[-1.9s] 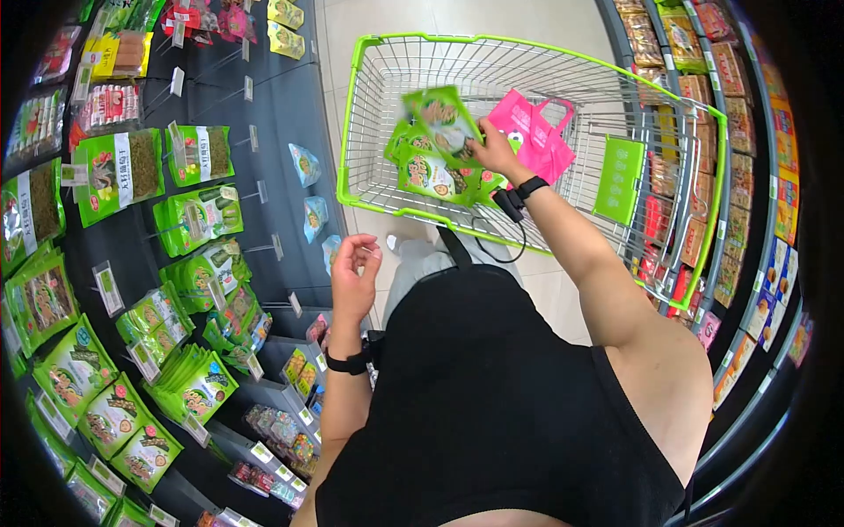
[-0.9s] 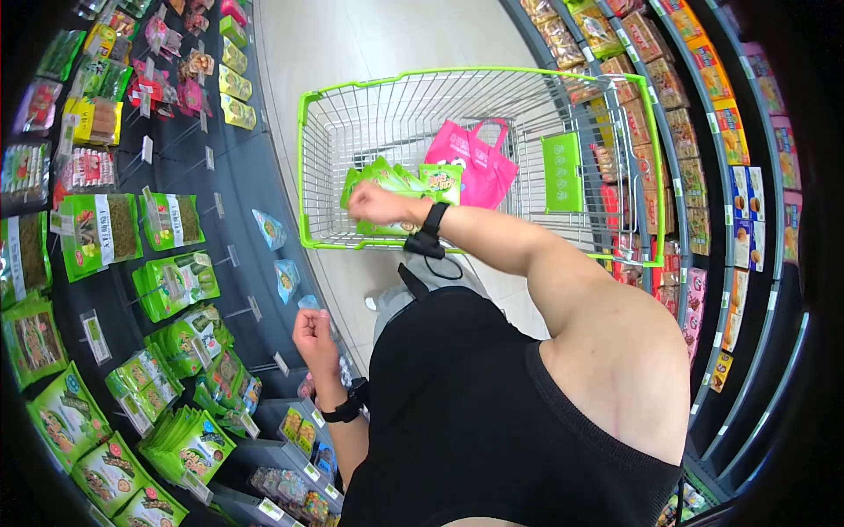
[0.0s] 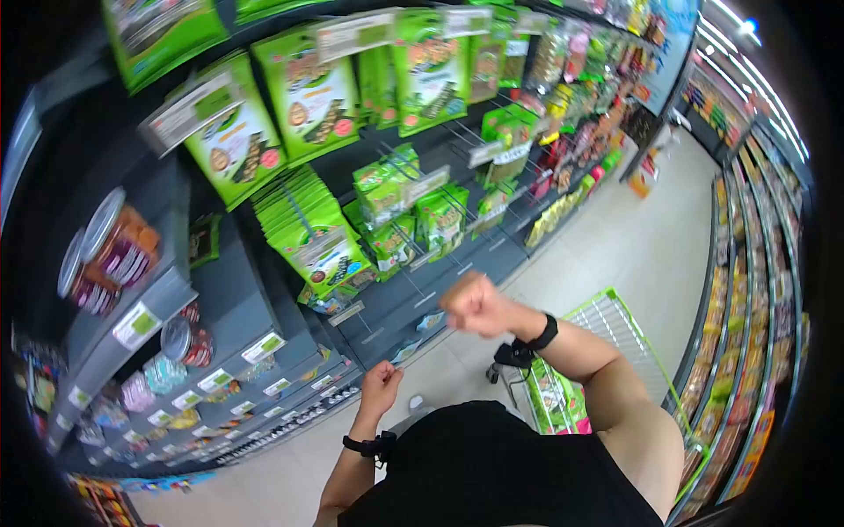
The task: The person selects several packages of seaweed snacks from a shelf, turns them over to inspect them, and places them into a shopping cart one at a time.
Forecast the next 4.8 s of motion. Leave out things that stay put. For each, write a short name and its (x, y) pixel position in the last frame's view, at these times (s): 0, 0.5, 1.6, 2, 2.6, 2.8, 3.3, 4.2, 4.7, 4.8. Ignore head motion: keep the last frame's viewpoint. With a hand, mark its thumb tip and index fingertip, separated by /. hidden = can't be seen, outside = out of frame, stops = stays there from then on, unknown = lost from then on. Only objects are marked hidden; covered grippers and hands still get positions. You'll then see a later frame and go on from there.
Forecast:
green seaweed snack packet: (311, 92) (312, 91) (336, 113) (380, 138) (459, 267) (480, 286) (533, 297) (626, 325) (622, 320) (630, 322)
left hand: (401, 370)/(393, 380) (377, 372)/(370, 382) (401, 361)/(393, 367) (408, 355)/(400, 362) (407, 367)/(399, 369) (401, 443)/(416, 425) (445, 442)/(453, 427) (602, 354)/(598, 352) (611, 351)/(607, 346) (625, 354)/(620, 344)
right hand: (448, 321)/(479, 306) (332, 140)/(360, 87) (377, 112)/(378, 115) (430, 135)/(424, 127) (504, 270)/(498, 265) (523, 288)/(517, 281) (572, 305)/(569, 297) (635, 353)/(630, 346) (622, 360)/(617, 356) (623, 356)/(621, 347)

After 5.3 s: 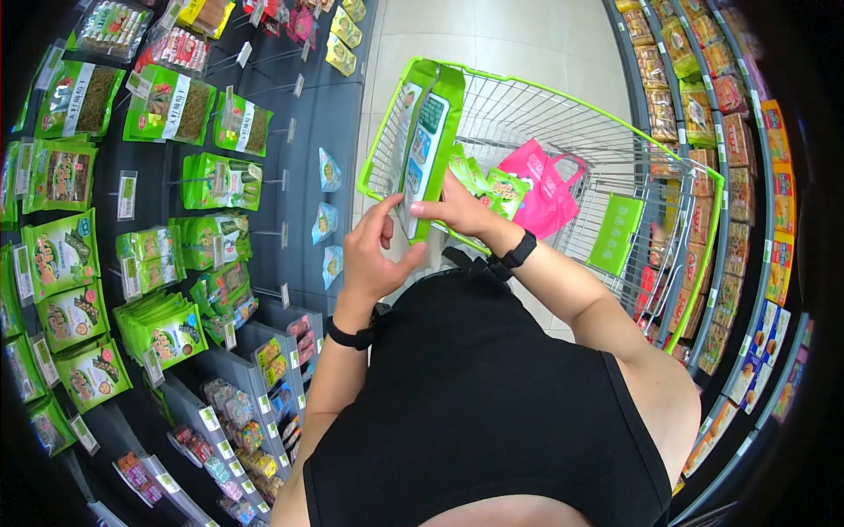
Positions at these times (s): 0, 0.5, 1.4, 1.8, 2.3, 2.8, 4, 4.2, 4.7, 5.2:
green seaweed snack packet: (427, 145) (344, 171) (319, 227) (297, 228) (292, 219) (340, 180) (465, 171) (453, 191) stops
left hand: (423, 240)/(400, 200) (349, 226)/(335, 214) (316, 303)/(289, 250) (304, 303)/(265, 251) (278, 276)/(274, 262) (347, 267)/(325, 226) (420, 240)/(414, 226) (421, 242)/(414, 229) (403, 255)/(396, 243) (345, 287)/(340, 278)
right hand: (410, 214)/(409, 152) (395, 214)/(379, 191) (306, 258)/(300, 216) (279, 281)/(279, 249) (303, 231)/(309, 213) (329, 225)/(358, 166) (494, 189)/(486, 167) (473, 212)/(464, 197) (473, 204)/(474, 198) (466, 191)/(473, 179)

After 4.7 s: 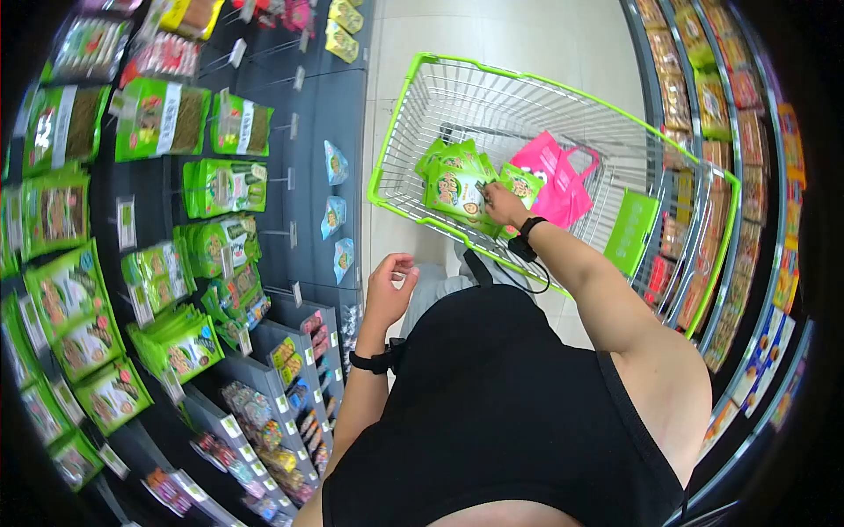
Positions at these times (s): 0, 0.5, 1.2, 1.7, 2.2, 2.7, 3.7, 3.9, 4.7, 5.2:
green seaweed snack packet: (113, 394) (113, 394) (113, 394) (113, 397) (120, 409) (142, 457) (226, 354) (238, 334) (357, 230) (491, 180)
left hand: (418, 271)/(411, 258) (360, 304)/(354, 294) (299, 357)/(294, 350) (291, 391)/(288, 386) (301, 382)/(297, 378) (298, 362)/(294, 352) (258, 369)/(260, 353) (278, 357)/(270, 339) (395, 304)/(362, 262) (464, 224)/(451, 185)
right hand: (487, 204)/(488, 198) (479, 190)/(487, 176) (162, 386)/(157, 382) (128, 391)/(111, 365) (129, 398)/(124, 386) (132, 445)/(131, 436) (254, 351)/(245, 331) (277, 353)/(260, 295) (366, 245)/(377, 194) (511, 196)/(505, 178)

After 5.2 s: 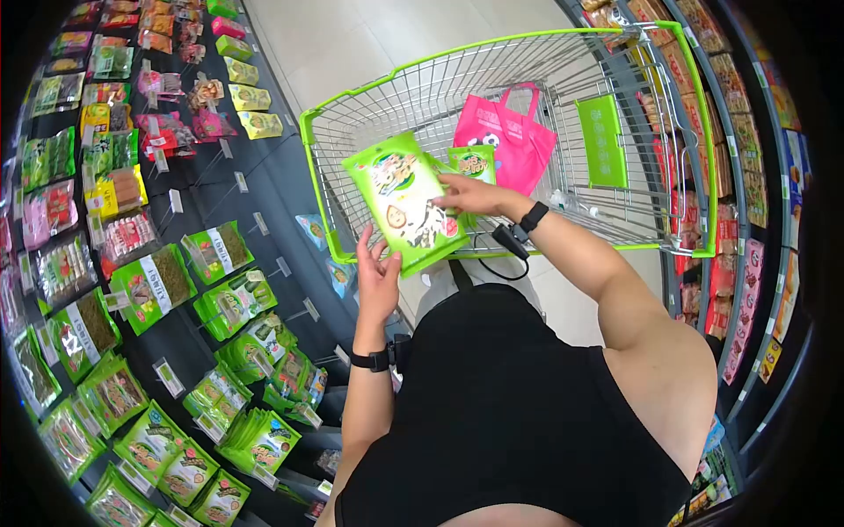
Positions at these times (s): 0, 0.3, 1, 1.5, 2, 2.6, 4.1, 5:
green seaweed snack packet: (406, 200) (498, 142) (516, 172) (511, 161) stops
green seaweed snack packet: (189, 473) (189, 473) (189, 473) (189, 473) (189, 473) (189, 473) outside (305, 455)
left hand: (399, 257)/(371, 229) (412, 244)/(394, 221) (402, 257)/(383, 237) (380, 306)/(367, 292) (344, 381)/(337, 372) (351, 429)/(347, 425) (367, 418)/(361, 411) (329, 450)/(315, 440)
right hand: (433, 202)/(425, 184) (506, 151)/(510, 143) (529, 180)/(535, 183) (428, 153)/(431, 155) (245, 422)/(245, 420) (214, 485)/(210, 464) (217, 514)/(224, 514) (335, 454)/(325, 448)

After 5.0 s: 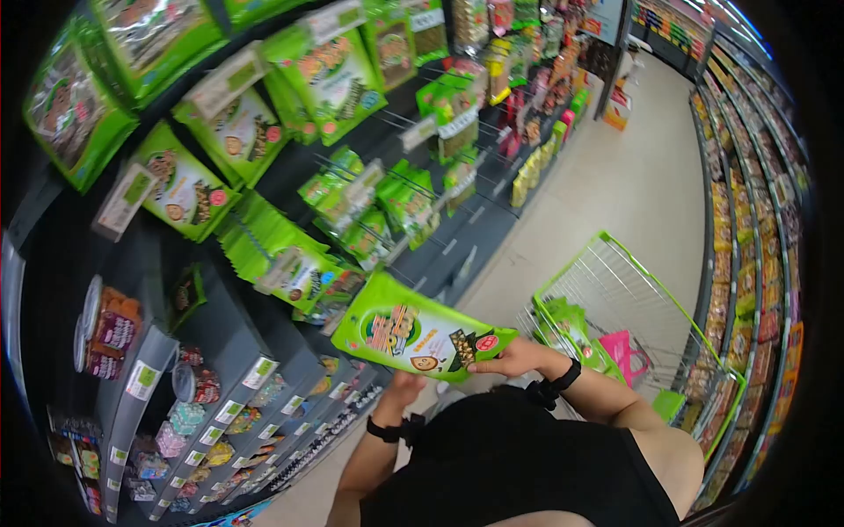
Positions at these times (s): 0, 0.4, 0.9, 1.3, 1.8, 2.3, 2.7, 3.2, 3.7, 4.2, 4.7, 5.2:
green seaweed snack packet: (419, 333) (527, 285) (657, 290) (649, 304) (642, 320) (618, 322) (590, 355) stops
green seaweed snack packet: (182, 184) (182, 184) (182, 184) (182, 184) (182, 184) (182, 184) (182, 184) (182, 184) (182, 184) (177, 185) (166, 224) (200, 261)
left hand: (431, 361)/(432, 339) (541, 317)/(540, 298) (632, 328)/(634, 302) (649, 325)/(648, 311) (649, 327)/(648, 318) (622, 350)/(621, 339) (581, 335)/(578, 321) (476, 353)/(473, 343) (396, 372)/(392, 363) (357, 401)/(355, 395) (365, 382)/(361, 376) (390, 375)/(385, 366)
right hand: (471, 367)/(463, 354) (560, 314)/(579, 283) (650, 314)/(625, 318) (653, 331)/(637, 329) (646, 329)/(642, 322) (620, 332)/(617, 330) (592, 357)/(599, 356) (583, 224)/(586, 217) (239, 219)/(229, 202) (192, 209)/(200, 193) (176, 227)/(182, 227) (227, 257)/(229, 253)

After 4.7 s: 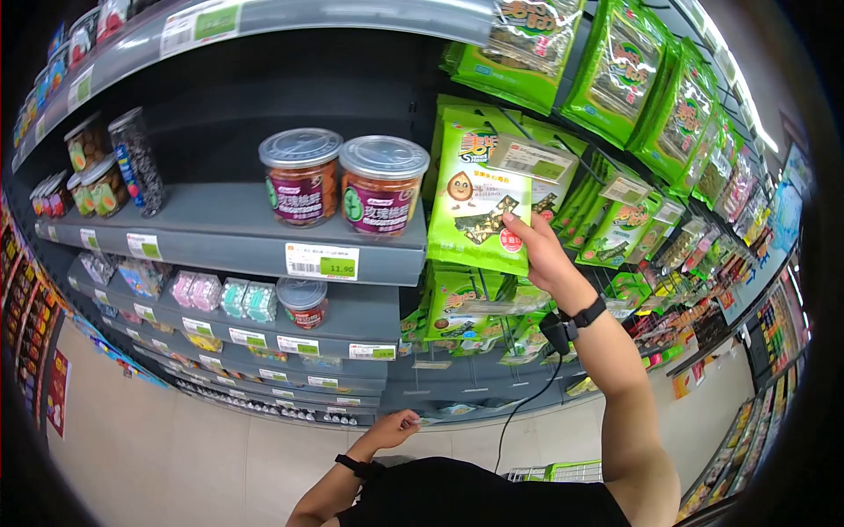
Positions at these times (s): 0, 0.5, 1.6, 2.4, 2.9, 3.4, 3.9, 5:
green seaweed snack packet: (483, 194) (536, 267) (617, 468) outside outside (595, 521) (560, 509) (558, 488)
left hand: (420, 428)/(416, 420) (439, 438)/(437, 428) (595, 496)/(615, 467) (612, 525)/(616, 516) outside (607, 526)/(608, 518) (537, 475)/(533, 474) (376, 437)/(373, 438)
right hand: (507, 214)/(493, 213) (568, 297)/(548, 287) (601, 483)/(612, 462) outside/(621, 525) outside outside outside/(574, 518) (541, 249)/(534, 234)

